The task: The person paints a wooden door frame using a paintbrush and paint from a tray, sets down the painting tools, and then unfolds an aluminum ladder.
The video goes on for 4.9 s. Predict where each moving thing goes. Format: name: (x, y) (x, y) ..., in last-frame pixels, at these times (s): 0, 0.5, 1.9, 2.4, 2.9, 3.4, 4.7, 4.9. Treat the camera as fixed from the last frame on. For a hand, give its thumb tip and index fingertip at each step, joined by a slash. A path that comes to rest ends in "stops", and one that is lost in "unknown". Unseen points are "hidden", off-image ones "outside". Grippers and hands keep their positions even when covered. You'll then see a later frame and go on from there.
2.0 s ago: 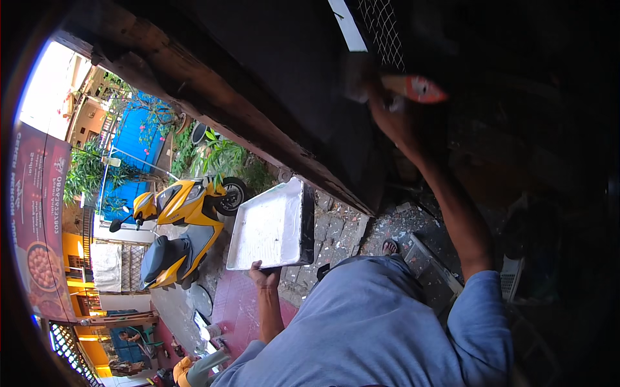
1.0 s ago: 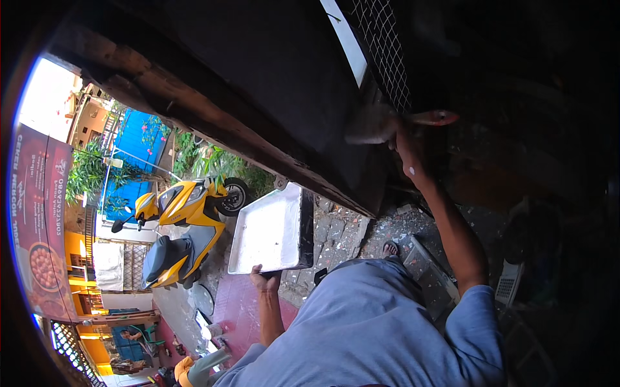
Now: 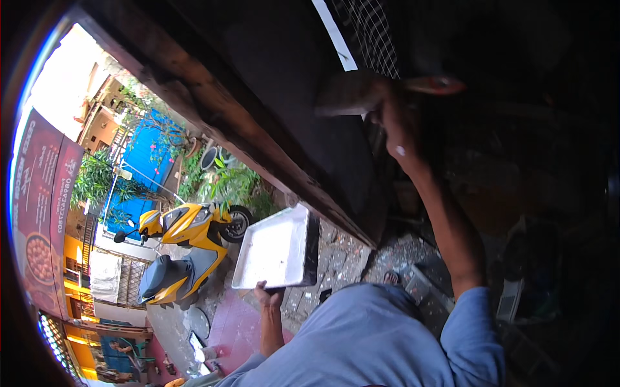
paintbrush with red-tipped handle: (387, 91) (352, 21) (365, 71) (361, 26) outside hidden (399, 141) (394, 76)
white paint tray: (276, 250) (276, 249) (272, 248) (273, 247) (271, 246) (264, 255) (273, 241) (276, 241)
right hand: (384, 102)/(377, 89) (336, 15)/(337, 26) (351, 52)/(354, 71) unknown

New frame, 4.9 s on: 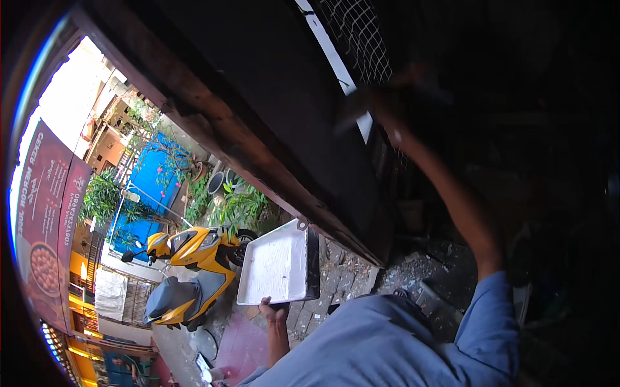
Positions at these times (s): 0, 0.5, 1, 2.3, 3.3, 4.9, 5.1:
paintbrush with red-tipped handle: (378, 95) (378, 121) outside (385, 182) (377, 176) (388, 219) (388, 223)
white paint tray: (278, 265) (266, 270) (271, 271) (276, 287) (277, 285) (281, 283) (282, 282)
left hand: (268, 299)/(272, 284) (259, 306)/(261, 288) (262, 312)/(266, 298) (262, 322)/(264, 308) (264, 320)/(266, 306) (263, 316)/(267, 302) (263, 315)/(266, 302)
right hand: (366, 98)/(362, 100) (375, 114)/(373, 116) outside (382, 182)/(385, 182) (371, 187)/(374, 175) (380, 220)/(383, 226) (389, 219)/(386, 228)

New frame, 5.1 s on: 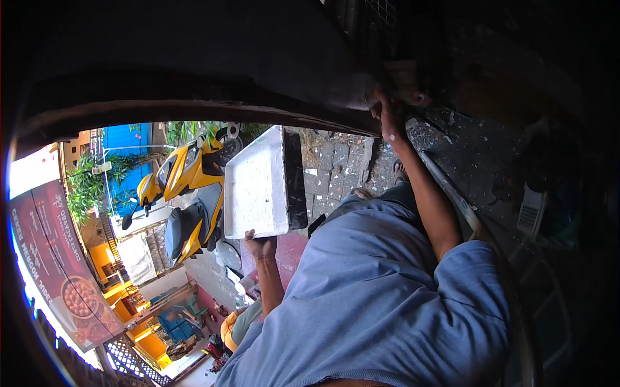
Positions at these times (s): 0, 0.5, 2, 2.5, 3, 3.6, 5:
paintbrush with red-tipped handle: (378, 95) (388, 71) (346, 28) (383, 103) (406, 152) (430, 187) (494, 207)
white paint tray: (263, 186) hidden (263, 184) (262, 185) (254, 190) (281, 194) (464, 122)
right hand: (379, 89)/(377, 102) (374, 74)/(378, 82) (311, 25)/(307, 30) (381, 103)/(376, 107) (401, 148)/(404, 152) (431, 182)/(433, 187) (499, 225)/(499, 196)

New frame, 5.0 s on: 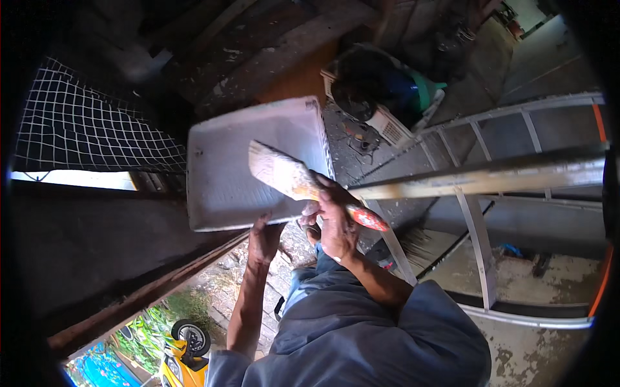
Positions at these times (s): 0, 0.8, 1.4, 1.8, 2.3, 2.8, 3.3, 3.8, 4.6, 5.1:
paintbrush with red-tipped handle: (315, 187) (342, 110) (238, 84) (236, 76) stops
white paint tray: (258, 164) (256, 48) stops
aluminum folding ladder: (489, 203) (489, 203) (489, 203) (489, 203) (489, 203) (462, 209) (469, 238) (484, 219) (513, 207) (501, 217)
left hand: (268, 214)/(276, 202) (282, 57)/(285, 57) (261, 232)/(264, 229) (266, 220)/(271, 214) (330, 174)/(330, 176) (347, 185)/(344, 188) (345, 185)/(346, 187) (347, 183)/(347, 182) (341, 147)/(341, 153) (439, 107)/(433, 111)
right hand: (327, 191)/(314, 175) (343, 112)/(341, 102) (229, 86)/(228, 90) (254, 143)/(260, 121) (371, 253)/(374, 249) (377, 258)/(376, 255) (381, 269)/(382, 267) (484, 248)/(497, 246) (452, 211)/(481, 207) (465, 232)/(476, 235)

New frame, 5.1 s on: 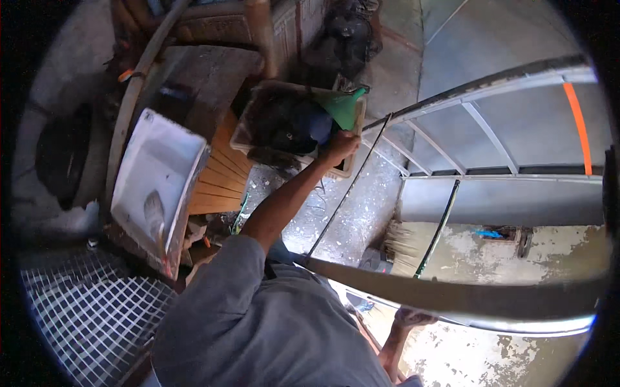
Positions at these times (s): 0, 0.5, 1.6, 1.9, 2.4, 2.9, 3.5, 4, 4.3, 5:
aluminum folding ladder: (465, 223) (462, 251) (474, 259) (473, 254) (474, 251) (499, 267) (506, 247) (530, 233) (527, 236) (538, 220)
left hand: (360, 139)/(355, 147) (390, 124)/(386, 132) (399, 114)/(393, 123) (399, 116)/(389, 123) (410, 101)/(402, 114) (475, 110)/(473, 116) (529, 271)/(537, 238) (493, 324)/(531, 295) unknown
right hand: (415, 303)/(432, 289) (407, 326)/(431, 319) (412, 312)/(423, 311) (412, 316)/(419, 316) (418, 309)/(423, 305) (416, 303)/(421, 297) (407, 295)/(425, 287) (412, 303)/(424, 290) (403, 299)/(413, 290) (403, 301)/(412, 295)

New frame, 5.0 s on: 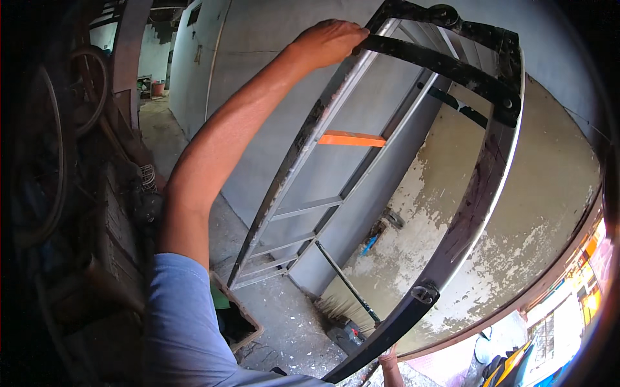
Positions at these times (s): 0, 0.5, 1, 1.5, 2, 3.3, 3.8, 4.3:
aluminum folding ladder: (383, 198) (382, 199) (382, 199) (383, 198) (371, 205) (394, 323) (357, 335) (286, 340)
left hand: (349, 42)/(363, 30) (357, 29)/(369, 16) (377, 14)/(385, 7) (348, 56)/(361, 45) (390, 190)/(359, 163) (423, 293)/(398, 275) (368, 308)/(318, 288) outside
right hand: (381, 335)/(379, 325) (382, 336)/(379, 325) (382, 337)/(380, 324) (379, 337)/(381, 323) (378, 340)/(383, 326) (415, 314)/(409, 310) (381, 331)/(378, 331) (379, 328)/(377, 328)

